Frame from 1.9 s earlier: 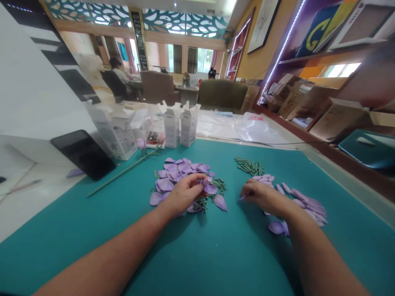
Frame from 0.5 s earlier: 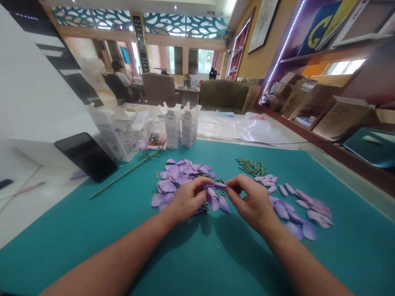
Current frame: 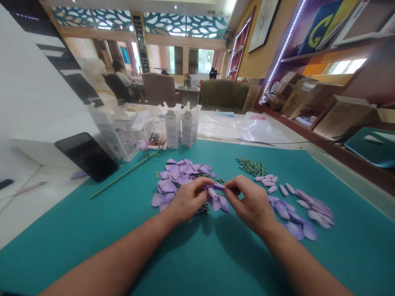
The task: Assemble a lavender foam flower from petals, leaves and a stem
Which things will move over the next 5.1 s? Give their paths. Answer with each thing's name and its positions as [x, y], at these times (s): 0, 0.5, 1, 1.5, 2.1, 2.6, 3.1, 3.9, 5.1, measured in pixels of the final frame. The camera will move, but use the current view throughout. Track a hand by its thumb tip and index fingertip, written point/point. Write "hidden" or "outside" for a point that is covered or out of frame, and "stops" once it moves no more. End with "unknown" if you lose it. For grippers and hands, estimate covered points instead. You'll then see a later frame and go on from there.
lavender flower head: [212, 197] [212, 197] [213, 197] [215, 192] [213, 186] [212, 186] [212, 188] [211, 190] [214, 194]
small lavender petal: hidden [270, 208] [270, 208] [270, 208] [269, 208] [269, 208] [243, 191] [227, 185] [222, 185]
left hand: [207, 193]/[215, 186] [207, 193]/[214, 186] [207, 195]/[215, 189] [207, 193]/[216, 182] [207, 187]/[213, 180] [210, 188]/[212, 182] [209, 190]/[215, 181] [209, 190]/[215, 178] [209, 192]/[218, 183]
right hand: [227, 188]/[225, 192] [227, 189]/[223, 193] [225, 189]/[222, 194] [226, 188]/[223, 185] [235, 181]/[233, 185] [273, 210]/[271, 210] [246, 187]/[244, 188] [229, 184]/[229, 186] [230, 186]/[228, 191]

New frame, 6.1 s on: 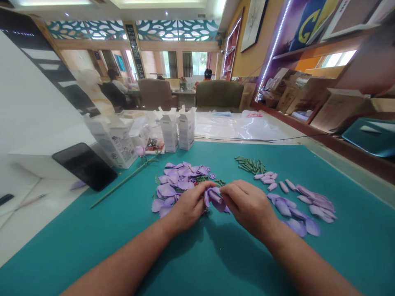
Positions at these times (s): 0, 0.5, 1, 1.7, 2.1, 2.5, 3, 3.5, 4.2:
lavender flower head: [213, 197] [213, 197] [213, 198] [207, 189] [208, 190] [210, 192] [210, 192] [213, 199] [216, 198]
right hand: [224, 190]/[222, 200] [225, 190]/[222, 200] [224, 190]/[219, 195] [215, 199]/[217, 197] [217, 197]/[220, 196] [224, 188]/[214, 184] [222, 190]/[212, 181] [210, 202]/[203, 195] [213, 199]/[206, 192]

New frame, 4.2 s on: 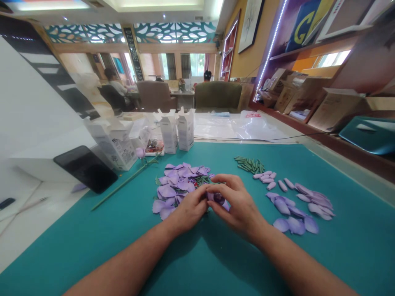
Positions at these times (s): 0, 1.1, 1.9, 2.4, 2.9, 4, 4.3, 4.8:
lavender flower head: [215, 197] [214, 195] [212, 192] [201, 176] [196, 172] [196, 172] [196, 174] [197, 176]
broad lavender petal: [223, 204] [223, 204] [223, 204] [223, 204] [223, 204] [217, 196] [212, 192] [210, 193]
left hand: [210, 202]/[221, 193] [206, 198]/[216, 185] [210, 197]/[216, 186] [205, 190]/[207, 183] [198, 184]/[201, 179] [199, 183]/[201, 179] [201, 184]/[202, 180] [205, 183]/[203, 180]
right hand: [213, 199]/[205, 192] [211, 199]/[210, 187] [211, 196]/[211, 183] [232, 174]/[228, 171] [225, 184]/[221, 184] [221, 192]/[223, 196] [215, 190]/[216, 194] [209, 191]/[213, 193]

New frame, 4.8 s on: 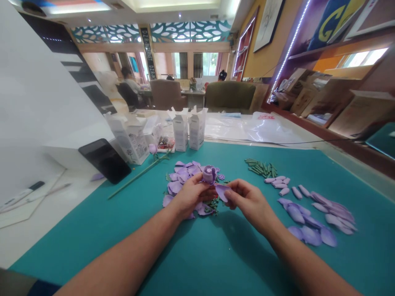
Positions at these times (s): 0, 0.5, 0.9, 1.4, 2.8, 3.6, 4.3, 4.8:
lavender flower head: [209, 174] [209, 173] [211, 173] [211, 174] [214, 174] [202, 167] [179, 159] [177, 160]
broad lavender petal: [222, 192] [217, 192] [217, 192] [217, 192] [218, 191] [211, 185] [187, 174] [183, 174]
broad lavender petal: hidden hidden hidden hidden hidden hidden [197, 205] [185, 213]
left hand: [217, 182]/[215, 179] [217, 180]/[215, 179] [217, 180]/[216, 179] [216, 178]/[215, 178] [217, 179]/[218, 174] [211, 176]/[211, 171] [184, 170]/[185, 165] [182, 171]/[185, 163]
right hand: [222, 190]/[225, 193] [219, 190]/[224, 202] [218, 190]/[224, 202] [218, 190]/[224, 202] [219, 188]/[225, 201] [233, 177]/[232, 188] [216, 200]/[211, 204] [186, 217]/[178, 210]

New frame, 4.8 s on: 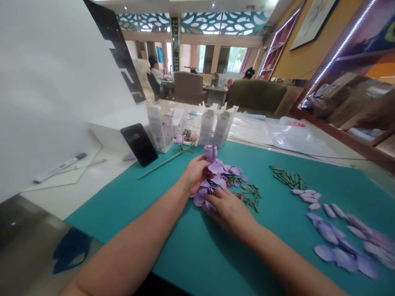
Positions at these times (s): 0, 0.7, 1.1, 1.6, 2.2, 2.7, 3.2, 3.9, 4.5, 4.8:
lavender flower head: [210, 153] [216, 154] [224, 161] [229, 166] [233, 168] [235, 170] [236, 172] [236, 173] [212, 153] [213, 153]
broad lavender petal: [215, 168] [217, 172] [224, 181] [228, 187] [230, 189] [232, 191] [232, 193] [232, 193] [215, 171] [216, 170]
broad lavender petal: [209, 206] [220, 194] [242, 179] [244, 180] [241, 181] [240, 182] [241, 183] [239, 183] [222, 165] [222, 165]
left hand: [215, 164]/[217, 157] [219, 167]/[221, 162] [225, 174]/[230, 168] [233, 176]/[236, 174] [237, 175]/[239, 175] [237, 176]/[241, 176] [238, 177]/[243, 175] [239, 178]/[242, 177] [216, 165]/[218, 159] [216, 165]/[218, 159]
right hand: [210, 209]/[202, 201] [221, 201]/[219, 204] [247, 182]/[247, 183] [253, 185]/[249, 183] [249, 186]/[246, 188] [250, 186]/[245, 188] [250, 187]/[246, 190] [247, 187]/[243, 187] [237, 193]/[233, 196] [230, 204]/[228, 207]

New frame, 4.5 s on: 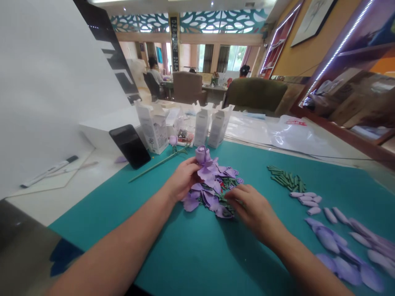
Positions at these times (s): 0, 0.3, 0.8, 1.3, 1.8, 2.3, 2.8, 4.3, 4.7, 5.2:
lavender flower head: [202, 155] [204, 155] [205, 156] [207, 158] [213, 164] [213, 168] [213, 171] [217, 173] [221, 161] [220, 160]
broad lavender petal: [206, 174] [207, 173] [207, 174] [208, 178] [209, 187] [205, 191] [203, 193] [205, 195] [205, 174] [202, 165]
broad lavender petal: [214, 168] [213, 168] [214, 169] [215, 172] [218, 183] [219, 186] hidden hidden hidden hidden
broad lavender petal: [223, 213] [220, 212] [220, 211] [231, 188] [237, 182] [242, 186] [237, 187] [234, 190] [233, 180] [226, 180]
left hand: [206, 168]/[210, 161] [206, 168]/[209, 161] [208, 169]/[210, 164] [209, 171]/[215, 165] [214, 179]/[221, 169] [214, 184]/[222, 176] [215, 184]/[222, 177] [218, 187]/[224, 180] [216, 172]/[219, 170] [220, 172]/[219, 163]
right hand: [229, 197]/[225, 201] [223, 209]/[221, 212] [222, 211]/[224, 217] [235, 186]/[237, 192] [237, 185]/[237, 181] [243, 188]/[239, 190] [238, 195]/[234, 192] [235, 196]/[230, 194] [232, 192]/[228, 180] [227, 197]/[222, 179]

